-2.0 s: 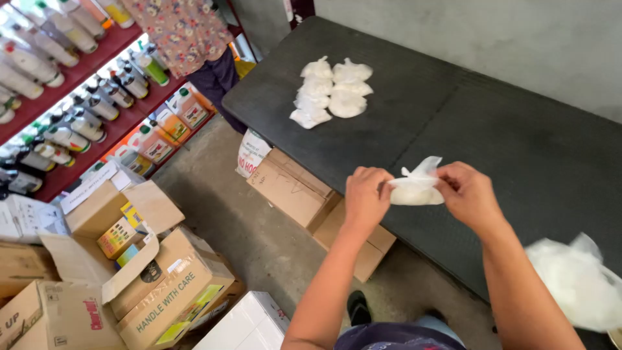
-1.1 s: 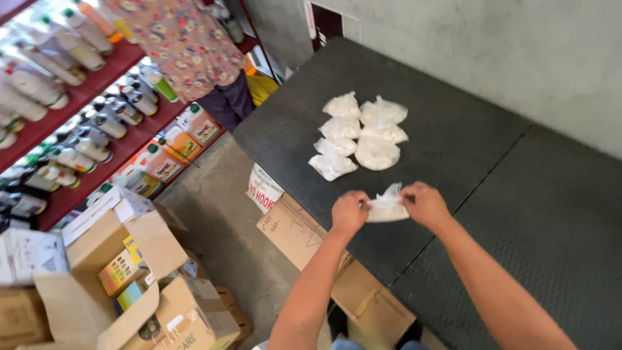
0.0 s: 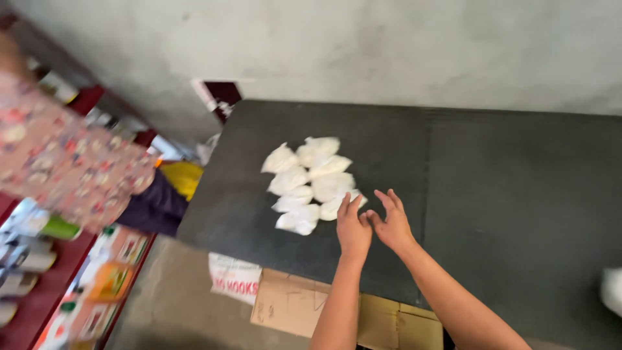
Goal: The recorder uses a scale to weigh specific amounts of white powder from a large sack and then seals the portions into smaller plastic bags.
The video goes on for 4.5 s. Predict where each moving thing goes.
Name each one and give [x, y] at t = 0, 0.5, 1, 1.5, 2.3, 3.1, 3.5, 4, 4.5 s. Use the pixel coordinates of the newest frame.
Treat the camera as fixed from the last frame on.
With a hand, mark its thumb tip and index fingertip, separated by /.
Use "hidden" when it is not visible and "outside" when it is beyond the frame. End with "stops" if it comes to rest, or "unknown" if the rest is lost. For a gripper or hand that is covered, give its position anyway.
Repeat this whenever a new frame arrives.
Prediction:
left hand: [363, 215]/[359, 197] [427, 255]/[425, 238] outside/[611, 343] outside outside outside outside outside outside
right hand: [371, 212]/[379, 191] [435, 257]/[452, 236] outside outside outside outside outside outside outside

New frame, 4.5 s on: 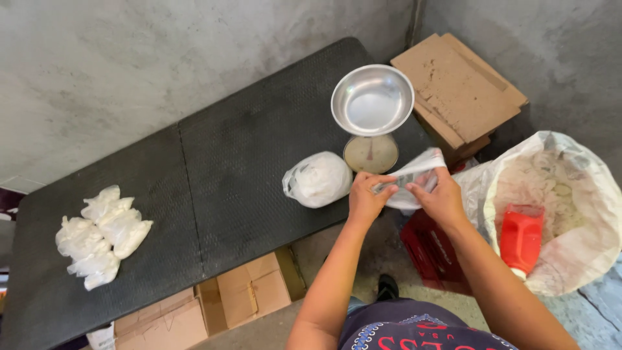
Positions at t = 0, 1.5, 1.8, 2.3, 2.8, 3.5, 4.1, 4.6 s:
thin clear plastic bag: [410, 181] [366, 117] [364, 114] [362, 110] [371, 114] stops
red plastic scoop: [521, 239] [521, 239] [521, 239] [521, 239] [510, 223] [518, 243] [509, 249] [512, 210]
left hand: [394, 189]/[392, 177] [343, 106]/[349, 93] [351, 111]/[352, 92] [360, 111]/[361, 93] [471, 202]/[479, 189] [486, 189]/[470, 182] [477, 181]/[469, 182] [468, 197]/[456, 198]
right hand: [408, 186]/[423, 165] [390, 111]/[374, 92] [389, 112]/[372, 96] [377, 133]/[370, 110] [496, 231]/[508, 220] [537, 233]/[548, 236] [540, 244]/[542, 238] [530, 221]/[545, 223]

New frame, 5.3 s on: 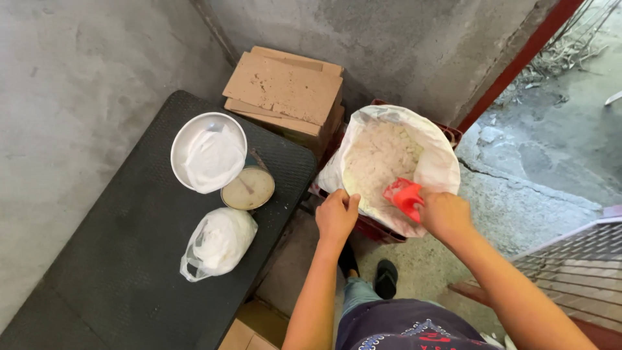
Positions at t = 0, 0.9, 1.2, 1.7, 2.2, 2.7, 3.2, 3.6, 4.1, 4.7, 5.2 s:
thin clear plastic bag: [214, 157] [214, 157] [214, 157] [214, 157] [196, 163] [214, 153] [209, 153] [213, 157] stops
red plastic scoop: [406, 197] [380, 189] [383, 188] [396, 190] [313, 186] [195, 167] [211, 169] [298, 189] [423, 186] [410, 191] [392, 187]
left hand: [358, 197]/[347, 205] [360, 201]/[352, 209] [365, 201]/[356, 207] [354, 208]/[347, 213] [214, 200]/[200, 188] [185, 181]/[178, 162] [175, 184]/[162, 165] [251, 195]/[241, 182] [361, 207]/[348, 191] [367, 207]/[349, 184] [358, 202]/[346, 179]
right hand: [418, 207]/[426, 203] [390, 194]/[394, 191] [390, 195]/[397, 192] [408, 200]/[414, 192] [337, 184]/[349, 174] [209, 161]/[214, 152] [231, 164]/[240, 153] [320, 179]/[327, 182] [429, 181]/[437, 179] [419, 202]/[428, 194] [403, 197]/[409, 193]

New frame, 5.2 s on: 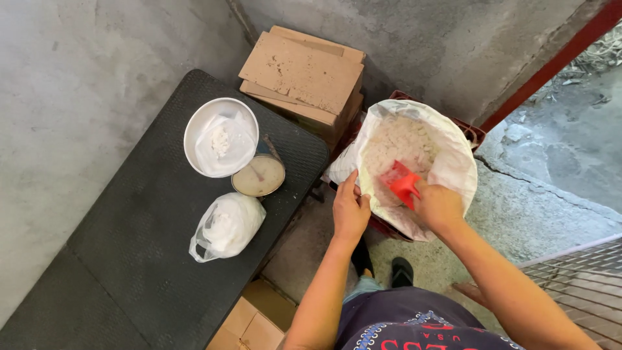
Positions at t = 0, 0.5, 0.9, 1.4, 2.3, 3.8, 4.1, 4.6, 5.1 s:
red plastic scoop: [402, 184] [392, 178] [396, 179] [410, 188] [266, 178] [426, 163] [408, 188] [387, 175] [401, 192]
left hand: [366, 196]/[355, 171] [366, 197]/[357, 171] [369, 195]/[358, 169] [365, 204]/[350, 180] [217, 190]/[201, 171] [336, 199]/[327, 182] [375, 218]/[364, 195] [378, 220]/[366, 198] [373, 210]/[364, 190]
right hand: [414, 195]/[420, 191] [402, 188]/[407, 185] [406, 186]/[411, 185] [424, 201]/[431, 193] [277, 181]/[286, 168] [444, 175]/[452, 162] [417, 194]/[421, 184] [402, 183]/[404, 175] [413, 203]/[419, 197]

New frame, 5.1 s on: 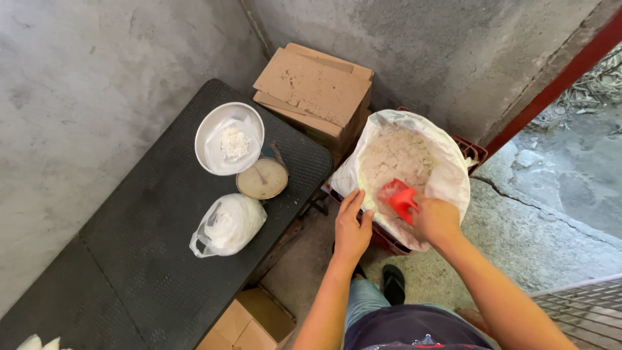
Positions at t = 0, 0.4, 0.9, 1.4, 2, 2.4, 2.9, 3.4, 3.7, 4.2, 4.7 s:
red plastic scoop: [399, 199] [395, 195] [386, 189] [405, 190] [314, 170] [233, 153] [233, 150] [376, 181] [440, 196] [406, 218] [418, 199]
left hand: [370, 211]/[362, 191] [370, 211]/[363, 191] [370, 212]/[365, 194] [363, 209]/[359, 194] [244, 192]/[227, 175] [220, 176]/[210, 160] [209, 174]/[199, 157] [268, 220]/[260, 201] [356, 239]/[347, 215] [381, 221]/[379, 205] [368, 218]/[363, 203]
right hand: [411, 210]/[418, 205] [408, 206]/[412, 200] [397, 197]/[400, 193] [416, 202]/[424, 194] [334, 173]/[344, 163] [246, 153]/[247, 147] [246, 157]/[250, 148] [393, 180]/[395, 187] [456, 194]/[457, 203] [417, 217]/[421, 223] [425, 207]/[435, 201]

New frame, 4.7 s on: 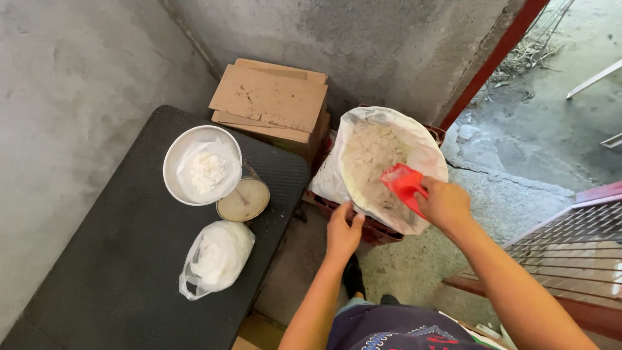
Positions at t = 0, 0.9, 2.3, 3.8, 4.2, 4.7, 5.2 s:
red plastic scoop: [406, 188] [379, 170] [292, 216] [432, 172] [403, 193] [393, 176] [378, 171]
left hand: [362, 218]/[354, 204] [358, 197]/[338, 174] [239, 254]/[207, 240] [333, 198]/[311, 171] [370, 210]/[350, 186] stops
right hand: [416, 194]/[422, 187] [389, 179]/[393, 175] [311, 220]/[320, 208] [448, 172]/[451, 169] [414, 199]/[421, 192] [408, 184]/[407, 181] [394, 181]/[393, 173]

